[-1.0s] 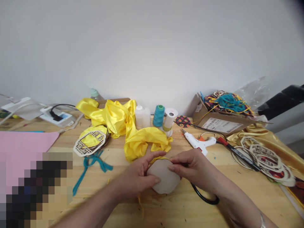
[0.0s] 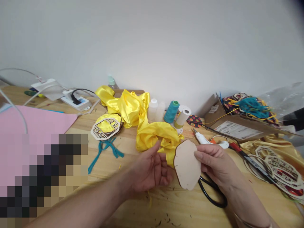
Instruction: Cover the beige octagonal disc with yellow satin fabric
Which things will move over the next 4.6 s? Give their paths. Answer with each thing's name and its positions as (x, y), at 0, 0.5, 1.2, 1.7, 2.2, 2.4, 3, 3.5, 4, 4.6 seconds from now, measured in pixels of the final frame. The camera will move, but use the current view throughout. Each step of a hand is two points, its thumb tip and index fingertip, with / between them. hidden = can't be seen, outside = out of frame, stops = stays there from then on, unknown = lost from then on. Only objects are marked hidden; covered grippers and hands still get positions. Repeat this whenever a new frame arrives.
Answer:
beige octagonal disc: (188, 165) (175, 162) (175, 157) (175, 157) (177, 158) (177, 160) (178, 165) (178, 160) stops
left hand: (161, 143)/(179, 158) (152, 137)/(182, 149) (158, 140)/(180, 148) (174, 159)/(176, 141) (174, 162)/(177, 145) (174, 163)/(178, 145) (176, 168)/(182, 150) (159, 138)/(180, 152) (167, 148)/(180, 151) (172, 160)/(182, 150)
right hand: (193, 154)/(190, 155) (184, 153)/(178, 154) (182, 150)/(177, 152) (184, 151)/(180, 156) (186, 153)/(180, 157) (186, 153)/(182, 154) (183, 156)/(178, 157) (183, 152)/(178, 153) (185, 150)/(178, 152) (184, 149)/(178, 150)

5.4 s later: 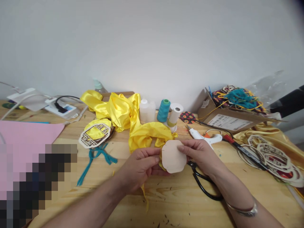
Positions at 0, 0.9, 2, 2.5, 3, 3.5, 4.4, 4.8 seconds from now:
beige octagonal disc: (174, 156) (173, 155) (174, 150) (171, 153) (170, 153) (179, 161) (178, 164) (174, 195)
small yellow satin piece: (161, 163) (161, 158) (163, 153) (160, 152) (171, 152) (182, 152) (179, 152) (166, 184)
left hand: (165, 158)/(173, 148) (164, 156)/(170, 147) (164, 154)/(168, 146) (165, 153)/(171, 144) (167, 157)/(170, 142) (165, 166)/(171, 154) (169, 171)/(172, 148) (161, 158)/(191, 189)
right hand: (177, 146)/(172, 147) (174, 171)/(171, 136) (171, 166)/(175, 134) (170, 169)/(171, 138) (169, 171)/(172, 136) (184, 171)/(174, 154) (184, 159)/(181, 159) (178, 188)/(173, 187)

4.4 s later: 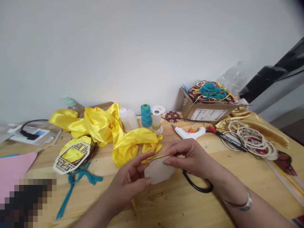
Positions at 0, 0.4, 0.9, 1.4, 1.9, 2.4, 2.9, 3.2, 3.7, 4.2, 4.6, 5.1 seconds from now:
beige octagonal disc: (160, 170) (157, 203) (162, 195) (158, 201) (157, 197) (148, 175) (150, 173) (150, 172) (151, 174) (152, 176) (152, 176) (148, 171)
small yellow satin piece: (160, 157) (150, 194) (155, 184) (152, 175) (149, 167) (146, 159) (148, 166) (147, 166) (148, 168) (152, 171) (150, 171) (143, 161)
left hand: (152, 179)/(155, 153) (138, 169)/(173, 193) (162, 201)/(165, 196) (158, 198)/(166, 194) unknown
right hand: (164, 163)/(162, 163) (160, 195)/(157, 195) (161, 188)/(159, 193) (151, 191)/(155, 193) (144, 184)/(153, 187) (164, 144)/(153, 156) (158, 172)/(153, 166) (159, 169)/(157, 170) (161, 179)/(161, 167) (160, 174)/(158, 175) (160, 172)/(162, 174) (166, 158)/(164, 164)

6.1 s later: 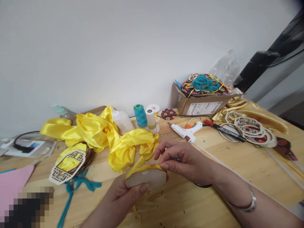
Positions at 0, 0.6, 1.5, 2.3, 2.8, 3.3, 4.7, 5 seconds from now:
beige octagonal disc: (146, 179) (144, 174) (132, 159) (131, 167) (124, 165) (132, 171) (142, 175) (144, 175)
black scissors: (202, 184) (202, 184) (202, 184) (202, 184) (184, 164) (189, 164) (180, 182) (180, 182)
left hand: (148, 186)/(156, 167) (147, 178)/(154, 167) (134, 158)/(132, 140) (132, 168)/(136, 152) (125, 164)/(128, 152) (131, 172)/(138, 155) (144, 176)/(146, 153) (145, 177)/(144, 152)
right hand: (161, 168)/(166, 178) (161, 158)/(156, 162) (161, 156)/(164, 167) (145, 169)/(145, 175) (197, 168)/(188, 164) (188, 171)/(190, 170) (145, 170)/(146, 169) (148, 167)/(151, 172)

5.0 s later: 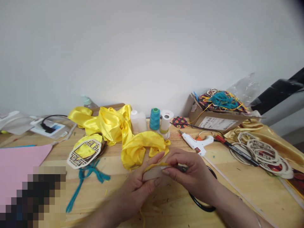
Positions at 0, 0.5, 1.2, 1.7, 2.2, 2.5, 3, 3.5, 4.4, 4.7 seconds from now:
beige octagonal disc: (158, 175) (159, 176) (157, 171) (156, 170) (157, 173) (156, 172) (153, 166) (154, 167) (155, 166) (153, 170)
small yellow satin piece: (154, 166) (156, 161) (166, 152) (167, 152) (165, 155) (166, 154) hidden hidden (145, 150) (147, 150)
left hand: (157, 178)/(158, 153) (154, 170)/(163, 157) (154, 160)/(160, 156) (152, 158)/(158, 153) (154, 163)/(159, 156) (153, 160)/(157, 155) (148, 154)/(154, 150) (143, 153)/(152, 149) (149, 157)/(152, 147) (146, 154)/(149, 151)
right hand: (164, 169)/(165, 174) (164, 166)/(164, 171) (167, 154)/(170, 166) (169, 153)/(172, 166) (167, 157)/(168, 165) (168, 155)/(170, 163) (154, 192)/(155, 152) (157, 183)/(154, 152) (160, 183)/(158, 147) (158, 188)/(155, 150)

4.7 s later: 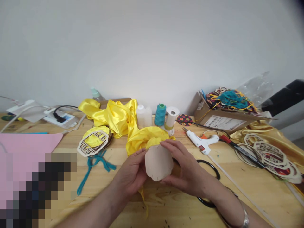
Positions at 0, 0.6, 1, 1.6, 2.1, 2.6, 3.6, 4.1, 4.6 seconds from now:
beige octagonal disc: (159, 163) (185, 132) (170, 143) (163, 151) (163, 151) (163, 152) (163, 152) (165, 155) (167, 160)
small yellow satin piece: (153, 144) (157, 150) (157, 151) (152, 158) (152, 159) (152, 160) hidden hidden (178, 154)
left hand: (152, 147)/(154, 145) (150, 148)/(153, 139) (156, 155)/(158, 139) (156, 165)/(160, 139) (153, 172)/(160, 140) (155, 173)/(162, 141) (158, 157)/(156, 137) (158, 160)/(155, 142) (159, 164)/(157, 148)
right hand: (163, 180)/(161, 144) (183, 146)/(190, 120) (168, 159)/(177, 130) (160, 169)/(168, 137) (160, 167)/(168, 137) (158, 170)/(169, 138) (170, 160)/(169, 136) (174, 155)/(173, 152) (170, 166)/(170, 156)

